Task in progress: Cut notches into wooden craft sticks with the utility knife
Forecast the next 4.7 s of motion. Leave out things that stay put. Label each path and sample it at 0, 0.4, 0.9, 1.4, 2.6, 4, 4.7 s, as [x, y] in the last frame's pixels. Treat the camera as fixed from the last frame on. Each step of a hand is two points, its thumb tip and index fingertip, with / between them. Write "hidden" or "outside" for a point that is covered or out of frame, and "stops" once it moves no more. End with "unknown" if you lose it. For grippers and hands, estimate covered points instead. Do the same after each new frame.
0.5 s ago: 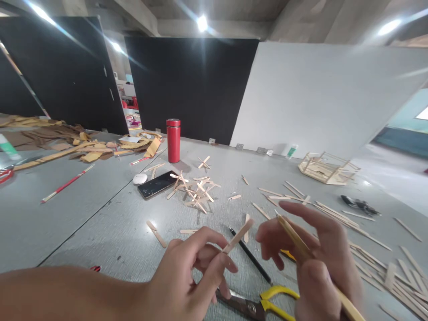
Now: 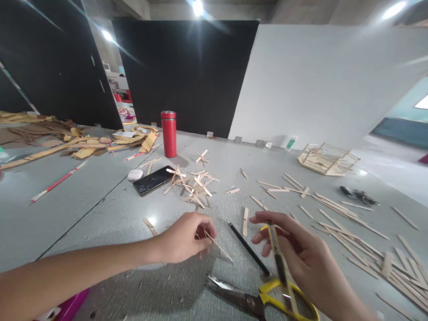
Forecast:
notched wooden craft stick: [219, 247] [220, 256] [214, 253] [210, 250] stops
slim gold utility knife: [281, 267] [267, 235] hidden hidden hidden hidden hidden
left hand: [215, 242]/[214, 242] [214, 249]/[213, 249] [208, 242]/[203, 252] [211, 246]/[205, 254] [212, 248]/[203, 255] stops
right hand: [270, 226]/[255, 218] [259, 234]/[253, 232] [243, 265]/[219, 248] [242, 269]/[213, 250] [236, 259]/[215, 259] [239, 273]/[219, 257] [241, 265]/[214, 248]

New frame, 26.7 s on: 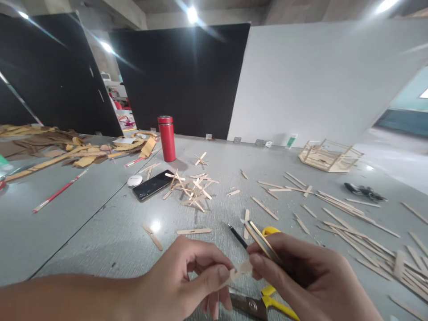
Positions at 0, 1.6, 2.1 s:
notched wooden craft stick: [237, 271] [227, 297] hidden
left hand: [235, 270]/[236, 285] [231, 281]/[227, 297] [223, 270]/[215, 289]

